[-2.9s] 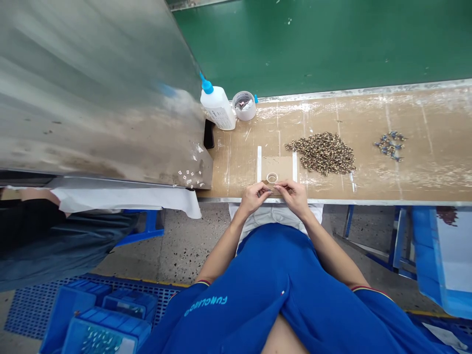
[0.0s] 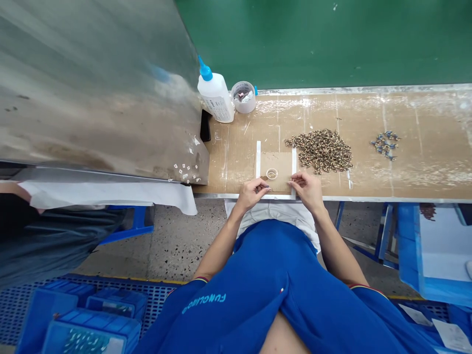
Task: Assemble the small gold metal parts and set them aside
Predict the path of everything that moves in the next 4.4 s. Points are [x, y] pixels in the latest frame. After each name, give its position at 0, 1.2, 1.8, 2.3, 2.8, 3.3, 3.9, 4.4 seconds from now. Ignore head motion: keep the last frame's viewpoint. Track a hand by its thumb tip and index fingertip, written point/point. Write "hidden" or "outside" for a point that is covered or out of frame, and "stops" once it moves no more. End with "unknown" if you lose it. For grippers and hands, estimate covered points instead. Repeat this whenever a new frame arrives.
small gold metal cap: [288, 182] [276, 187] [274, 186] [276, 188] [278, 188] [277, 189] stops
right hand: [287, 181]/[290, 180] [275, 185]/[275, 183] [275, 187]/[272, 186] [274, 186]/[277, 190] [277, 186]/[279, 186] [273, 190]/[276, 190] stops

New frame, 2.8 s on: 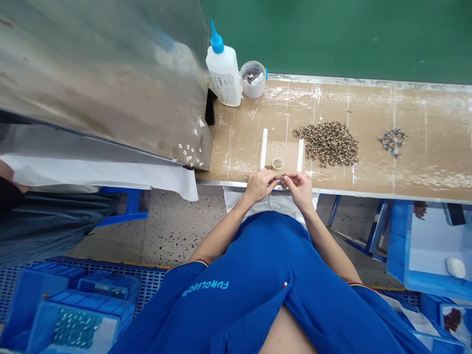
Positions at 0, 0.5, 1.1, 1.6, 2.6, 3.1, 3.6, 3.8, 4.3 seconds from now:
small blue-gray piece: [280, 179] [279, 179] [276, 181] [277, 181] [274, 183] [274, 181] [274, 180] [275, 182] [269, 183]
right hand: [282, 175]/[283, 177] [278, 179]/[280, 181] [276, 182]/[278, 184] [276, 180]/[278, 183] [275, 181]/[277, 185] [274, 180]/[276, 183] [273, 180]/[277, 184] [273, 181]/[277, 184] [287, 174]/[275, 176]

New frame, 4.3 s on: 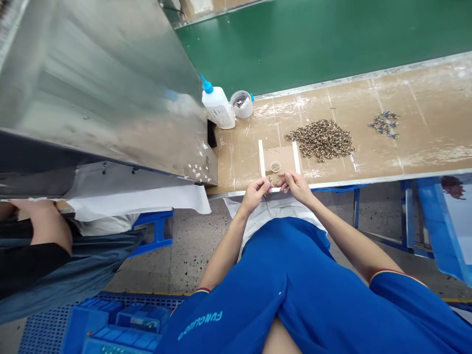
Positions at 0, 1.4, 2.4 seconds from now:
small blue-gray piece: [270, 185] [308, 150] [336, 147]
small gold metal cap: hidden [312, 149] [339, 147]
left hand: [273, 181]/[271, 189] [309, 149]/[301, 166] [246, 147]/[242, 141]
right hand: [284, 173]/[277, 178] [318, 146]/[314, 156] [339, 145]/[337, 152]

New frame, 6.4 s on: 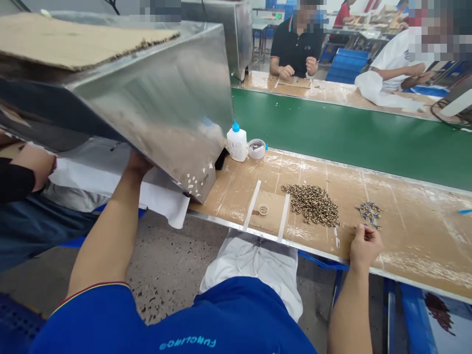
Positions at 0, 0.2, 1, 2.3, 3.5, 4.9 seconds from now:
small blue-gray piece: hidden hidden [264, 232] [263, 224] [264, 226] [259, 220]
thin glue applicator stick: hidden hidden hidden [270, 207] [271, 222] hidden
right hand: [359, 221]/[359, 229] [360, 222]/[362, 231] [291, 220]/[294, 220] [273, 207]/[270, 209] [274, 218]/[273, 220] [301, 215]/[299, 213]

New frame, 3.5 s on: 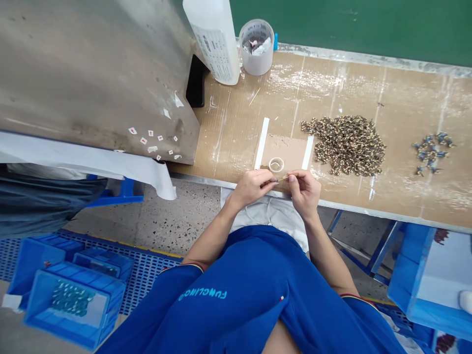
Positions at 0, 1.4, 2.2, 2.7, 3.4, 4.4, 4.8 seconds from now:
small blue-gray piece: [275, 183] [269, 180] [265, 179] [266, 178] [274, 179] [272, 180] [269, 180]
thin glue applicator stick: [284, 179] hidden [279, 166] [276, 163] [283, 176] [285, 171] [282, 167]
left hand: [277, 181]/[270, 187] [268, 181]/[271, 182] [268, 180]/[270, 180] [268, 179]/[269, 179] [278, 181]/[272, 184] [274, 182]/[273, 181] [272, 180]/[271, 180]
right hand: [290, 175]/[286, 175] [329, 167]/[324, 162] [280, 166]/[279, 164] [279, 159]/[274, 164] [292, 171]/[287, 173] [295, 167]/[289, 169] [287, 164]/[284, 159]

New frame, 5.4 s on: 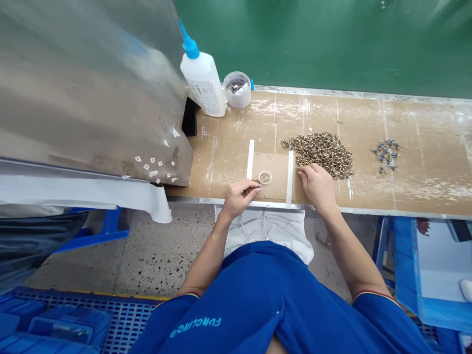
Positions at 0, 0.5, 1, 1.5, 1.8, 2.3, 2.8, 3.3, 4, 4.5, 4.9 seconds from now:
small blue-gray piece: [259, 188] [263, 194] [268, 196] stops
small gold metal cap: hidden [297, 184] [271, 195] stops
left hand: [261, 188]/[259, 191] [265, 194]/[262, 198] [269, 195]/[263, 201] [271, 196]/[265, 199] [270, 197]/[262, 201] [267, 196]/[262, 203] [268, 195]/[265, 200] [267, 197]/[262, 204] [268, 198]/[265, 203] stops
right hand: [299, 171]/[295, 173] [297, 183]/[295, 185] [270, 194]/[271, 192] [269, 196]/[270, 196] [270, 197]/[271, 200] [267, 197]/[268, 200] [269, 195]/[267, 197] [267, 197]/[271, 203] [271, 195]/[271, 202] [267, 197]/[272, 203] [268, 194]/[271, 198]

